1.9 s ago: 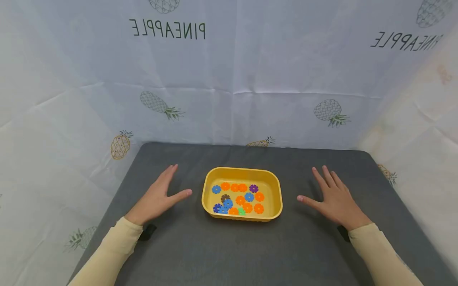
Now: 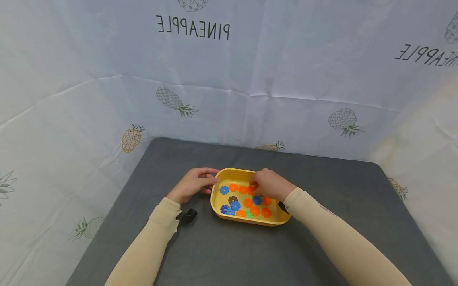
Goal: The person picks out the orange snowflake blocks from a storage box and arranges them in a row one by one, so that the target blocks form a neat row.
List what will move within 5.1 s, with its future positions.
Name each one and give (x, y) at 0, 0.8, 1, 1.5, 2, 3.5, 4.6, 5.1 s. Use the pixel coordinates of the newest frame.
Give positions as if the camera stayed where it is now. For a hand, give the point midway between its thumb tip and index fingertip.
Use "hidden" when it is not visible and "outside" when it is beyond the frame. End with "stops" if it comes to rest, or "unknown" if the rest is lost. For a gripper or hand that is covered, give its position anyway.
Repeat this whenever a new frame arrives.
orange snowflake block: (251, 190) (250, 190) (250, 190) (250, 187) (265, 181) (293, 195) hidden hidden
yellow storage box: (250, 197) (251, 197) (251, 197) (251, 197) (252, 197) (240, 194) stops
left hand: (218, 177) (218, 177) (218, 177) (218, 178) (219, 178) (207, 174) stops
right hand: (251, 195) (249, 198) (248, 199) (247, 197) (264, 185) (294, 197) (237, 193) (233, 199)

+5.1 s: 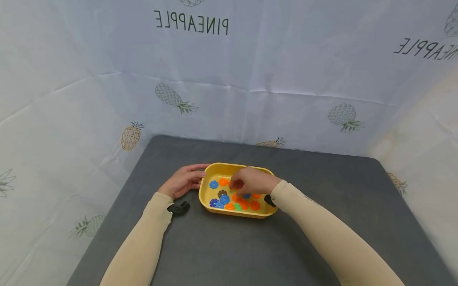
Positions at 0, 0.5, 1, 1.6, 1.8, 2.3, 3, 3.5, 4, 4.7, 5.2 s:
orange snowflake block: (237, 198) (237, 198) (234, 197) (234, 196) (234, 194) (242, 185) (292, 181) (306, 192) (305, 195) (303, 194) (299, 193)
right hand: (232, 195) (235, 201) (233, 200) (233, 200) (232, 198) (238, 189) (286, 183) (302, 194) (301, 197) (300, 196) (297, 195)

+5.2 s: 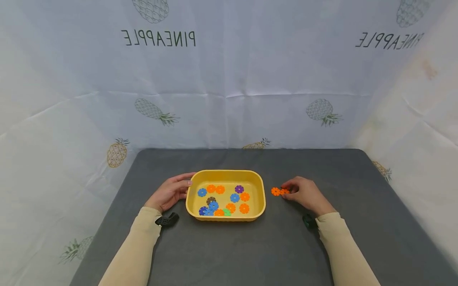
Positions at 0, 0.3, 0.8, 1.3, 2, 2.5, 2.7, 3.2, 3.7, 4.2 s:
orange snowflake block: (219, 213) (219, 213) (219, 213) (219, 213) (219, 213) (219, 213) (219, 213) (216, 212) (216, 201) (227, 187)
right hand: (283, 194) (279, 188) (252, 175) (232, 176) (213, 202) (213, 217) (214, 217) (213, 217) (212, 206) (225, 190)

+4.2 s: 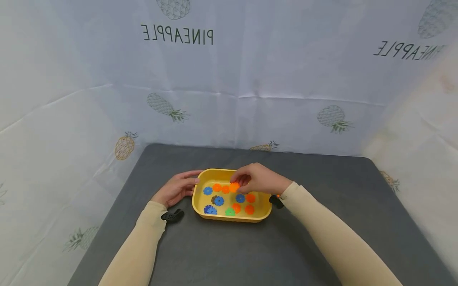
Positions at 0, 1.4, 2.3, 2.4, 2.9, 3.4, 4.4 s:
orange snowflake block: (235, 188) (302, 194) stops
right hand: (234, 190) (304, 197) (301, 198) (301, 198) (291, 187) (247, 180) (233, 212)

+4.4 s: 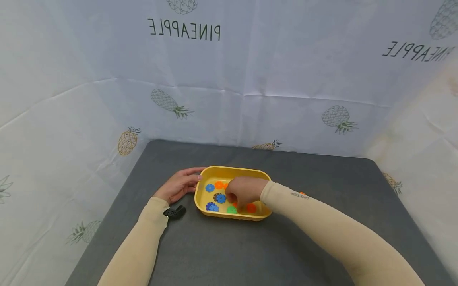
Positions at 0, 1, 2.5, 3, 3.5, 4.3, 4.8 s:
orange snowflake block: (236, 206) (236, 204) (234, 201) (234, 194) (253, 180) (314, 189) (316, 195)
right hand: (235, 210) (235, 211) (234, 206) (232, 200) (251, 185) (312, 190) (314, 196)

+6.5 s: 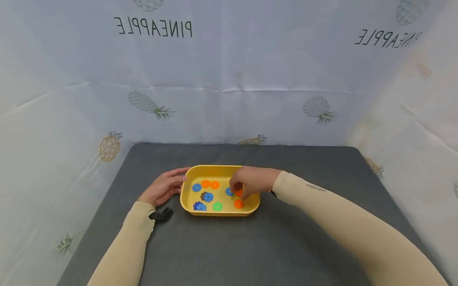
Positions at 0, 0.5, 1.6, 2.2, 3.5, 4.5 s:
orange snowflake block: (238, 203) (238, 203) (232, 202) (235, 184) (309, 183) (306, 184)
right hand: (237, 200) (237, 207) (232, 205) (233, 191) (309, 185) (308, 186)

